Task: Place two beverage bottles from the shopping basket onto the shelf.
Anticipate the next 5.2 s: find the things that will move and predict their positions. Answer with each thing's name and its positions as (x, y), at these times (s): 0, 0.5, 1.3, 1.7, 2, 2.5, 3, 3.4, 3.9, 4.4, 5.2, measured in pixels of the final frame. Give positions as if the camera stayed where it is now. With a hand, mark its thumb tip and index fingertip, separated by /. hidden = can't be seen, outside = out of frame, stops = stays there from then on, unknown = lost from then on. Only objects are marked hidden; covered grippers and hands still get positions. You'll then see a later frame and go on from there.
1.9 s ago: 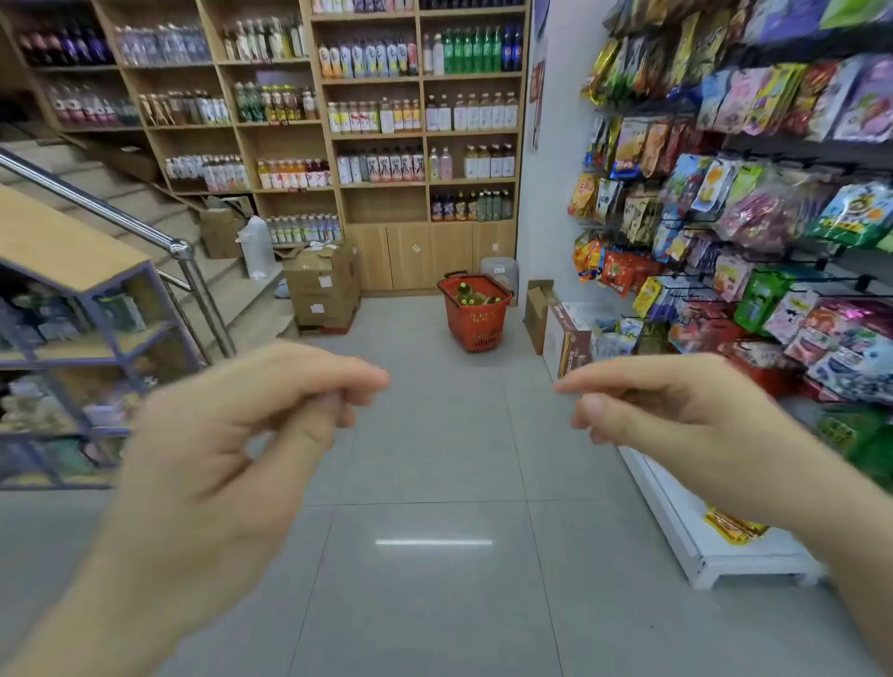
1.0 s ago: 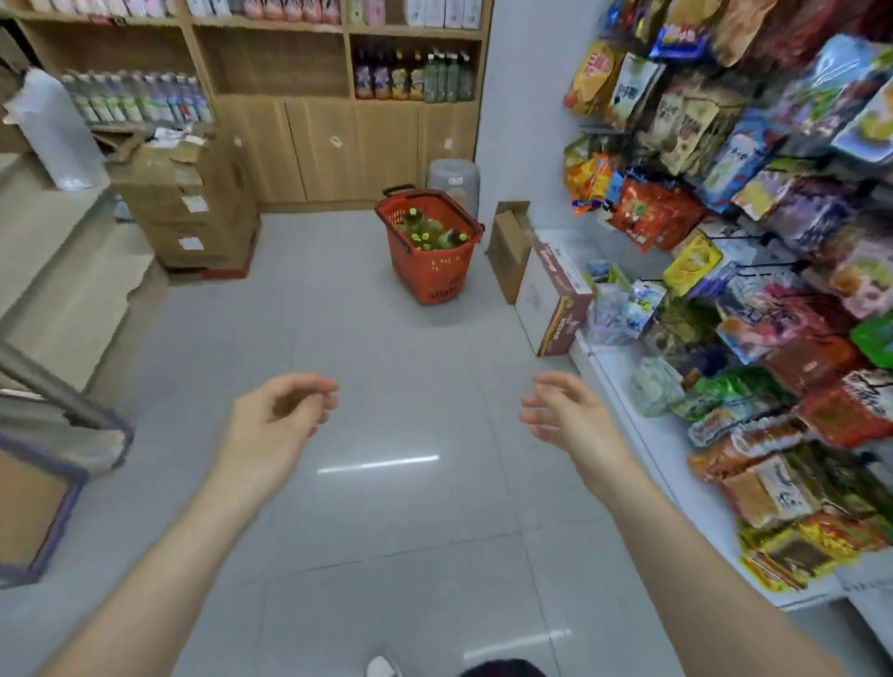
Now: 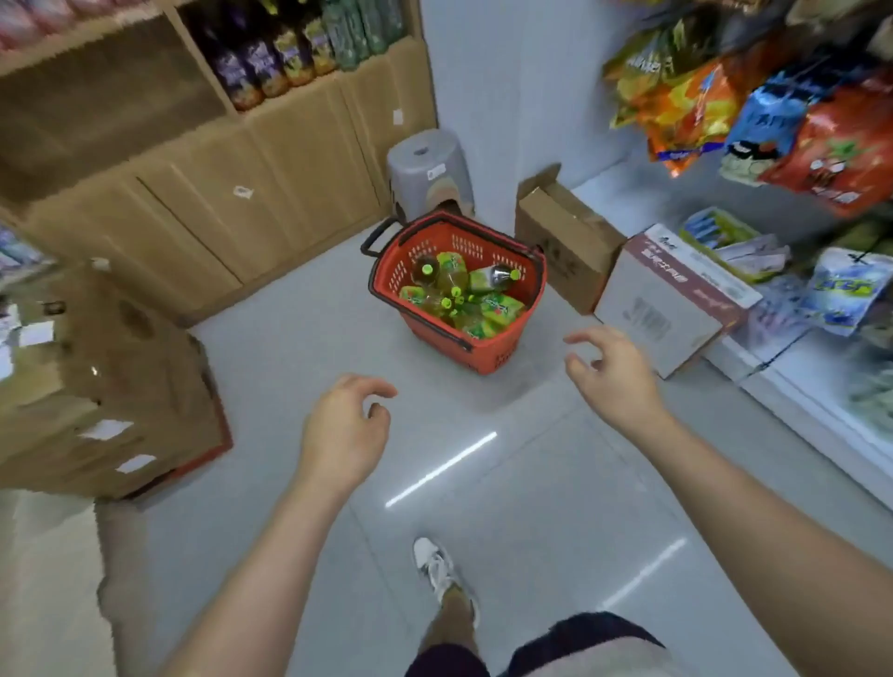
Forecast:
green tea bottle with dark green and white label: hidden (408, 216) (421, 250) (439, 237) (453, 262) (450, 248) (346, 174) (241, 148) (138, 96) (134, 102) hidden
plum green tea bottle with lime label: hidden hidden (411, 274) (416, 275) (419, 276) (419, 272) (320, 177) (189, 157) (95, 119) (108, 117) hidden
left hand: (373, 408)/(394, 394) (400, 251)/(413, 243) (413, 274)/(427, 244) (440, 268)/(450, 242) (439, 287)/(447, 282) (432, 264)/(433, 264) (315, 160)/(316, 162) (156, 141)/(165, 148) (68, 99)/(74, 109) (107, 100)/(89, 98) (350, 219)/(357, 218)
right hand: (569, 361)/(563, 344) (475, 248)/(484, 252) (426, 261)/(441, 260) (442, 246)/(464, 250) (462, 262)/(485, 272) (456, 250)/(480, 246) (353, 176)/(360, 156) (235, 150)/(244, 127) (125, 90)/(136, 67) (123, 105)/(134, 80) (368, 203)/(382, 183)

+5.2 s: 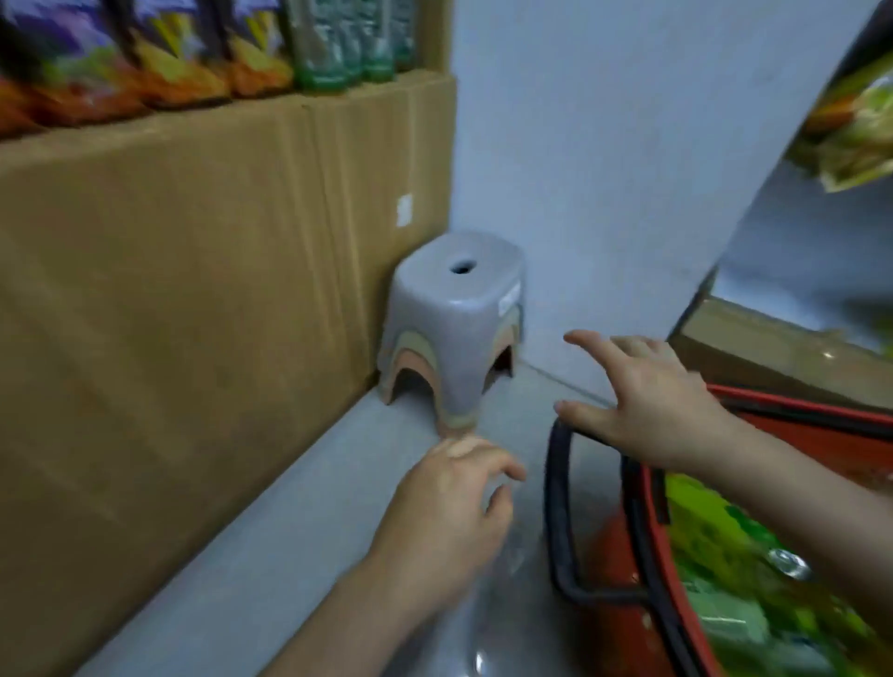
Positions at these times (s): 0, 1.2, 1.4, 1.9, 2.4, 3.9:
red shopping basket: (754, 544) (535, 586) (482, 564) (439, 539) stops
plum green tea bottle with lime label: hidden (443, 491) (385, 490) (365, 501) (362, 485) hidden
green tea bottle with dark green and white label: outside outside outside outside (451, 448) hidden
left hand: (508, 483)/(525, 469) (344, 495)/(327, 447) (260, 507)/(249, 438) (368, 555)/(384, 444) (390, 512)/(396, 449) unknown
right hand: (552, 403)/(564, 329) (457, 532)/(461, 463) (404, 569)/(391, 460) (395, 454)/(381, 434) (477, 410)/(495, 373) unknown

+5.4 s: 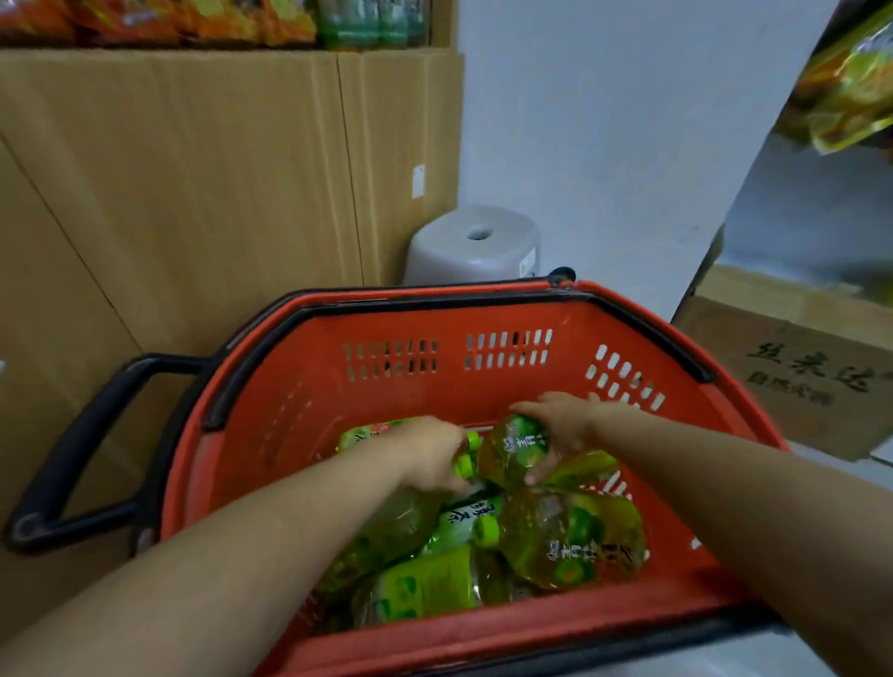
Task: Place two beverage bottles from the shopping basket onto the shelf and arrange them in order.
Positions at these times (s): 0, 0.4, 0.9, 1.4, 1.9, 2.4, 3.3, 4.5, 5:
grape green tea bottle with pale green label: (391, 523) (379, 500) (220, 350) hidden hidden hidden hidden hidden hidden
plum green tea bottle with lime label: (544, 454) (534, 445) (487, 371) outside outside outside stops
left hand: (470, 491)/(460, 443) (432, 449)/(417, 419) (173, 198)/(149, 173) unknown
right hand: (527, 483)/(510, 403) (511, 494)/(474, 416) (427, 341)/(435, 282) unknown

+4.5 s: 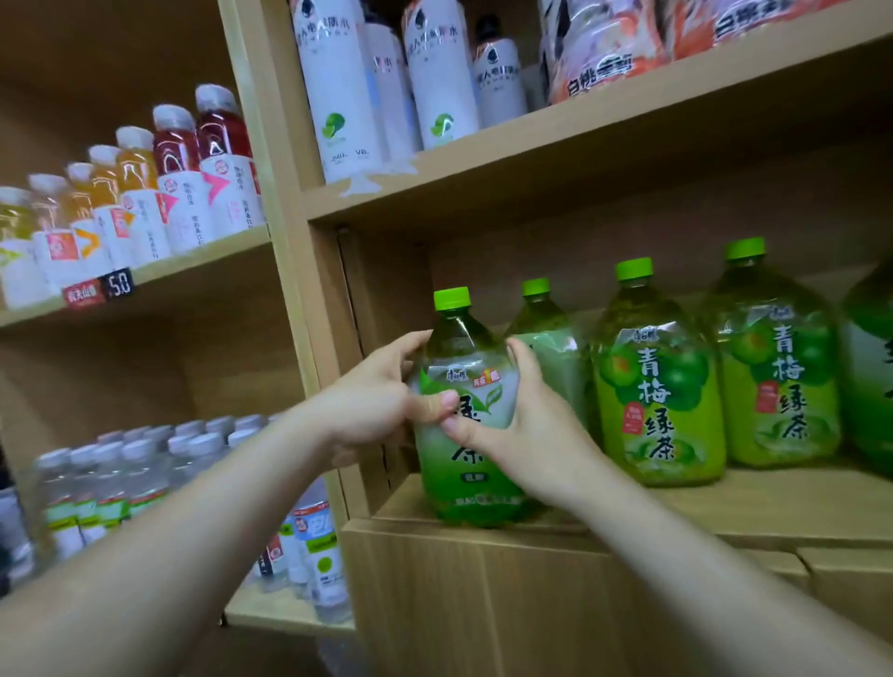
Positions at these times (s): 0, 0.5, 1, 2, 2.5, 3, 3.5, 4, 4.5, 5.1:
plum green tea bottle with lime label: (770, 363) (770, 363) (770, 363) (770, 363) (770, 363) (770, 363) (770, 363) (770, 363) (760, 361) (672, 351)
plum green tea bottle with lime label: (656, 384) (656, 384) (656, 384) (656, 384) (656, 384) (647, 378) (645, 373) (640, 376) (598, 379) (598, 379)
green tea bottle with dark green and white label: (470, 416) (458, 405) (452, 389) (471, 369) stops
grape green tea bottle with pale green label: (553, 363) (550, 386) (543, 390) (551, 381) (544, 370) (556, 371) (575, 356) (579, 347) stops
left hand: (466, 408)/(469, 345) (470, 400)/(439, 302) (459, 421)/(456, 321) (496, 368)/(472, 322) (510, 329)/(507, 318) (574, 387)/(514, 315) (570, 364)/(534, 321) (646, 379)/(604, 291) (596, 380)/(572, 299) (615, 427)/(592, 374)
right hand: (433, 421)/(502, 328) (500, 362)/(505, 281) (506, 367)/(500, 300) (539, 373)/(517, 311) (569, 322)/(563, 269) (583, 405)/(606, 291) (620, 432)/(609, 288) (655, 378)/(668, 307) (717, 375)/(694, 269) (656, 390)/(674, 283)

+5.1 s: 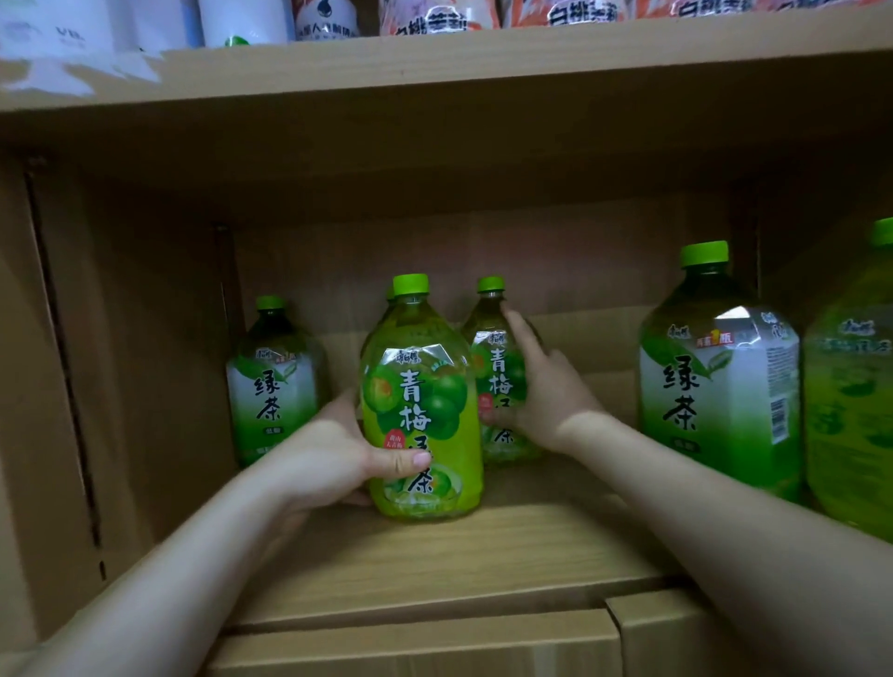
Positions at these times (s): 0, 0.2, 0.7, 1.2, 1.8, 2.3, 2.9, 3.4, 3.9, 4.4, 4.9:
green tea bottle with dark green and white label: (719, 384) (719, 384) (719, 384) (722, 399) (637, 429) (328, 431) (245, 408) stops
plum green tea bottle with lime label: (500, 374) (492, 363) stops
plum green tea bottle with lime label: (421, 405) (424, 405) (494, 387) (550, 383) (548, 381) (548, 381) (548, 381) (543, 381) (586, 365) (567, 364) (569, 352)
grape green tea bottle with pale green label: (402, 366) (402, 366) (402, 366) (402, 366) (402, 366) (402, 366) (402, 366) (402, 366) (412, 373) (420, 372) (521, 361)
plum green tea bottle with lime label: (854, 391) (854, 391) (854, 391) (854, 391) (854, 391) (854, 391) (854, 391) (854, 391) (854, 391) (854, 391) outside
left hand: (436, 464)/(417, 398) (436, 464)/(426, 415) (508, 440)/(442, 326) (566, 424)/(487, 317) (693, 458)/(575, 284) (343, 441)/(290, 301) (228, 419)/(247, 324) (421, 439)/(432, 367) (440, 407)/(397, 340) (432, 426)/(401, 341) outside/(788, 346)
right hand: (483, 416)/(504, 302) (487, 405)/(496, 300) (451, 352)/(498, 270) (629, 377)/(625, 224) (605, 322)/(584, 223) (333, 421)/(353, 316) (273, 480)/(257, 368) (478, 376)/(559, 276) (548, 348)/(598, 289) (561, 389)/(580, 304) (811, 290)/(875, 178)

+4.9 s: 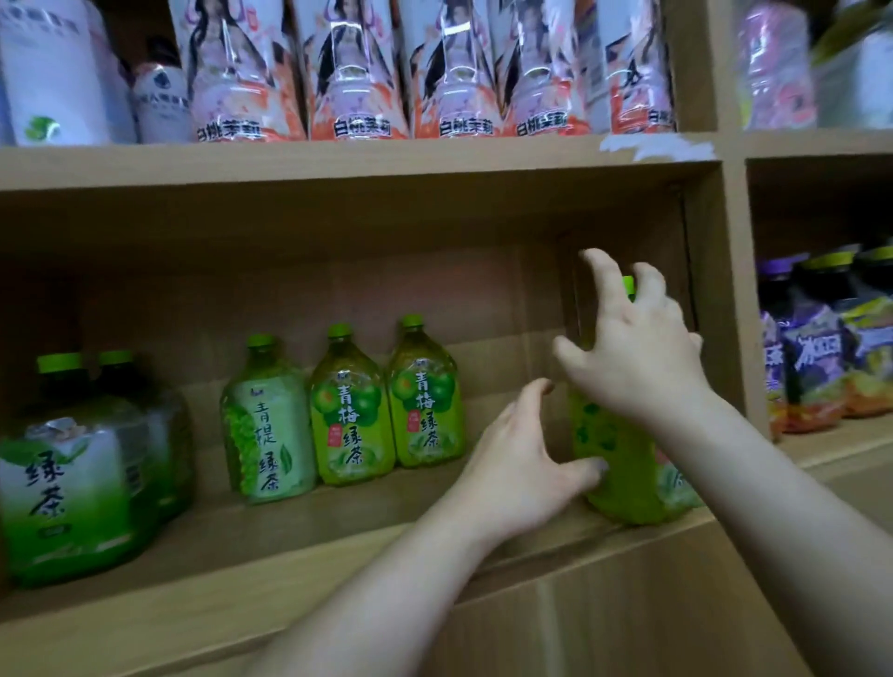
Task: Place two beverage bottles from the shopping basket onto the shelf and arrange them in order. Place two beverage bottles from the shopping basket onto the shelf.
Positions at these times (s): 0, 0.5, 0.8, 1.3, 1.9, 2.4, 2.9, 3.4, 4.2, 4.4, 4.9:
plum green tea bottle with lime label: (635, 426) (485, 430) (327, 446) (240, 444) (260, 439) (248, 443) hidden hidden hidden hidden hidden
left hand: (607, 461)/(553, 376) (505, 470)/(458, 405) (333, 482)/(297, 429) (256, 476)/(223, 438) (276, 467)/(238, 434) (268, 467)/(274, 382) outside outside outside unknown
right hand: (557, 334)/(588, 251) (450, 388)/(475, 321) (334, 453)/(354, 348) (271, 481)/(287, 401) (282, 494)/(297, 412) (356, 493)/(328, 465) outside outside outside outside unknown

